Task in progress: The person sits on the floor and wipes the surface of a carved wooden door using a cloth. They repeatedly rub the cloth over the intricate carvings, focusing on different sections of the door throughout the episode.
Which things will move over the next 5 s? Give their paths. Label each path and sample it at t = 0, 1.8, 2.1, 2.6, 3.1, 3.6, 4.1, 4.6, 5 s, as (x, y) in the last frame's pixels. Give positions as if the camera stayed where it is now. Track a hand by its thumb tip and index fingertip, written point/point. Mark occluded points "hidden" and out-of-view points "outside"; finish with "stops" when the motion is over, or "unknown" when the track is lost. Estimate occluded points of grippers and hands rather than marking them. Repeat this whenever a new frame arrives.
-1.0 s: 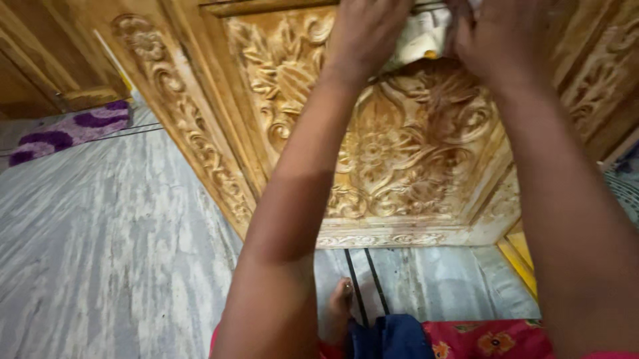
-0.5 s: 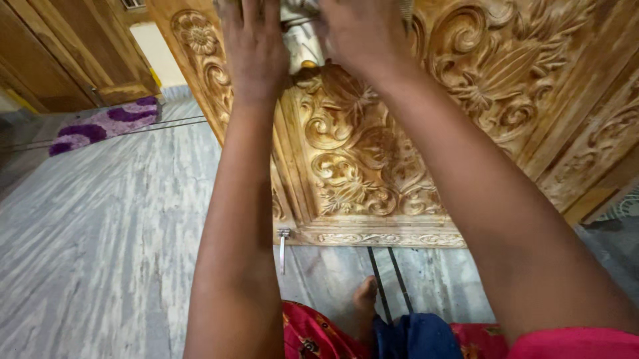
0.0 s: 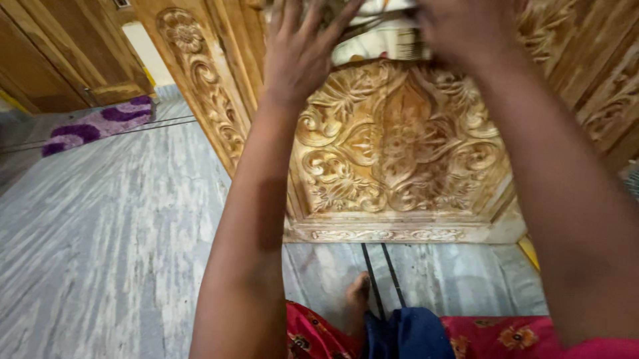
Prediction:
white patterned cloth: (379, 30) (499, 22) (529, 20) (328, 19) (381, 22) (557, 13) (297, 31) (363, 54) (530, 67)
left hand: (317, 36)/outside (450, 29)/outside (478, 41)/(515, 6) (283, 45)/(298, 12) (336, 56)/(364, 13) (498, 41)/outside (256, 56)/(263, 20) (338, 84)/(340, 55) (462, 106)/(478, 86)

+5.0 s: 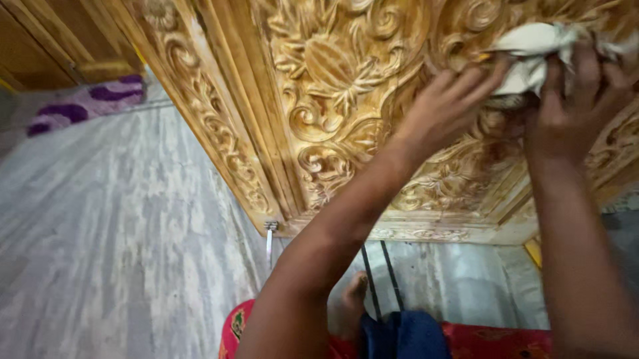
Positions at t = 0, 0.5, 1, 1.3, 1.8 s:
white patterned cloth: (537, 60) (345, 70) (354, 42) (475, 28) (509, 84)
left hand: (462, 100)/(480, 78) (285, 97)/(304, 66) (304, 82)/(313, 46) (412, 62)/(433, 24) (441, 108)/(455, 97)
right hand: (545, 85)/(552, 61) (366, 79)/(362, 58) (389, 62)/(372, 43) (509, 48)/(508, 32) (516, 104)/(523, 86)

